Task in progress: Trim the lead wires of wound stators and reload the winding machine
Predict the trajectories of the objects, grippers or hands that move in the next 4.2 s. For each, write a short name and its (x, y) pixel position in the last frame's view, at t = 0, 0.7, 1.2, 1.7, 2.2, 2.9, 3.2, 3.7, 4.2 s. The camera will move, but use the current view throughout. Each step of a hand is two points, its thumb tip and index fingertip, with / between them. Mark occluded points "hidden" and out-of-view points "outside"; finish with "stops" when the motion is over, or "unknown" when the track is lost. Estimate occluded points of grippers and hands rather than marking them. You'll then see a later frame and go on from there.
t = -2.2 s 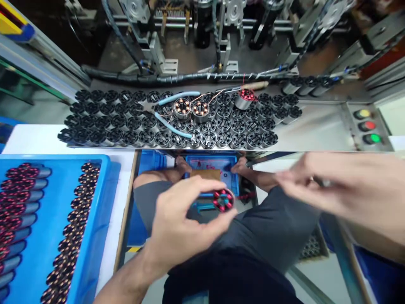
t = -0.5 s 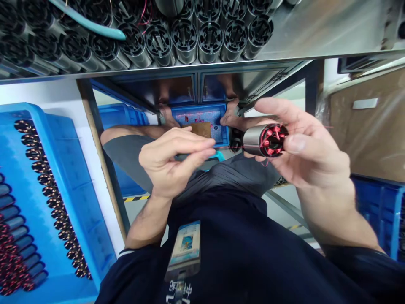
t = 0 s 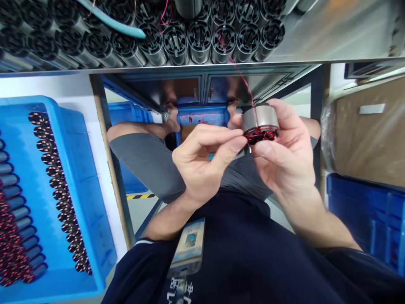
red-wound stator: (260, 125) (239, 147) (235, 154) (238, 160) (235, 164) (237, 160) (222, 155) (220, 152) (218, 156)
left hand: (243, 138)/(237, 132) (261, 156)/(242, 131) (254, 156)/(246, 141) (250, 165)/(248, 151) (244, 166)/(242, 148) (252, 162)/(240, 144) (252, 166)/(238, 138) (233, 147)/(233, 137) (232, 163)/(230, 150)
right hand: (249, 144)/(258, 107) (246, 146)/(252, 151) (248, 136)/(248, 143) (248, 159)/(245, 152) (244, 149)/(243, 141) (247, 140)/(246, 141) (238, 138)/(240, 147) (234, 141)/(231, 129) (221, 154)/(230, 155)

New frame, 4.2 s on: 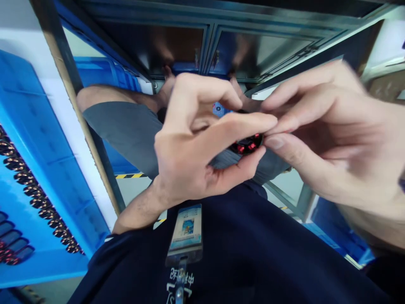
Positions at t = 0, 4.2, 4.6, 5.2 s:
red-wound stator: (247, 144) (113, 155) (200, 146) (248, 126)
blue-handled wire cutters: hidden hidden (287, 144) (341, 112)
left hand: (267, 155)/(275, 137) (137, 162)/(97, 145) (219, 152)/(203, 132) (244, 138)/(243, 122)

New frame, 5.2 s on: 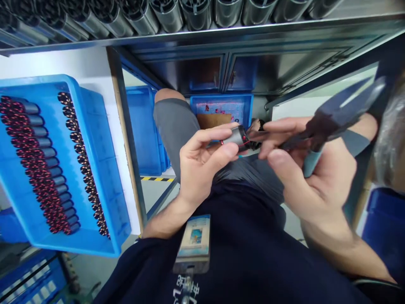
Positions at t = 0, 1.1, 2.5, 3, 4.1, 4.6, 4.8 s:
red-wound stator: (237, 139) (224, 139) (245, 150) (225, 137) outside (28, 136) (33, 109)
blue-handled wire cutters: (324, 128) (265, 141) (311, 153) (254, 161) hidden hidden hidden
left hand: (235, 149)/(231, 136) (234, 152)/(225, 145) (252, 161)/(246, 149) (233, 150)/(222, 141) (8, 239)/(0, 244) (49, 137)/(32, 132) (31, 104)/(20, 100)
right hand: (264, 152)/(262, 130) (234, 159)/(233, 135) (250, 145)/(256, 160) (248, 165)/(237, 149) unknown

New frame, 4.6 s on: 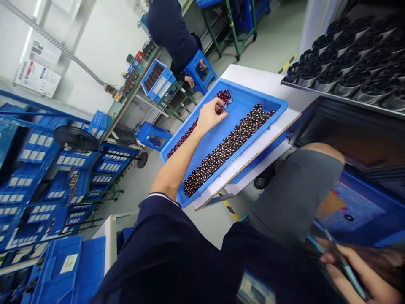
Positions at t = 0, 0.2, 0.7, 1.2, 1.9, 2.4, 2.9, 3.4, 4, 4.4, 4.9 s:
red-wound stator: (219, 109) (233, 99) (235, 98) (238, 97) (238, 97) (238, 97) (238, 97) hidden hidden hidden hidden
blue-handled wire cutters: hidden hidden (343, 265) outside hidden hidden outside hidden hidden hidden outside
left hand: (225, 115)/(223, 109) (237, 97)/(235, 92) (264, 77)/(247, 65) unknown

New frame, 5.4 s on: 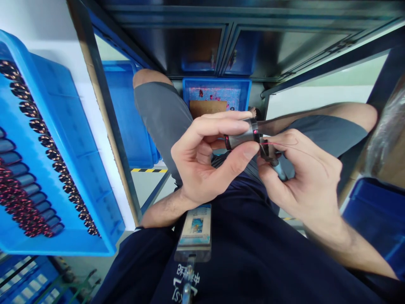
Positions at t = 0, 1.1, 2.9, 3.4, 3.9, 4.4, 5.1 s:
red-wound stator: (242, 135) outside hidden hidden hidden hidden hidden
copper-wound stator: hidden hidden hidden (260, 155) (246, 133) (255, 133) (255, 141)
blue-handled wire cutters: (273, 159) hidden (317, 155) (392, 176) (317, 168) (282, 165) (324, 132)
left hand: (267, 177)/(250, 131) outside unknown

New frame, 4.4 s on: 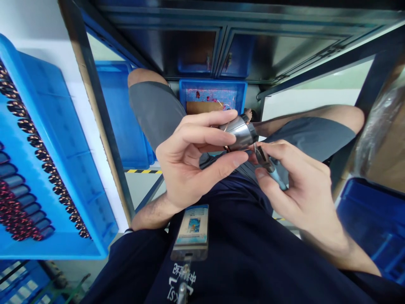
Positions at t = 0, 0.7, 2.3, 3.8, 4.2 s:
copper-wound stator: (239, 133) (241, 142) (253, 159) (257, 162) (273, 163)
blue-handled wire cutters: (270, 165) (306, 133) (348, 152) (364, 164) (381, 164)
left hand: (255, 156)/(232, 143) (259, 165)/(240, 151) (282, 177)/(277, 130) (286, 194)/(281, 150) (318, 176)/(291, 128)
right hand: (257, 171)/(244, 152) (264, 162)/(261, 130) (263, 155)/(267, 152) (263, 164)/(270, 160) (289, 160)/(293, 163)

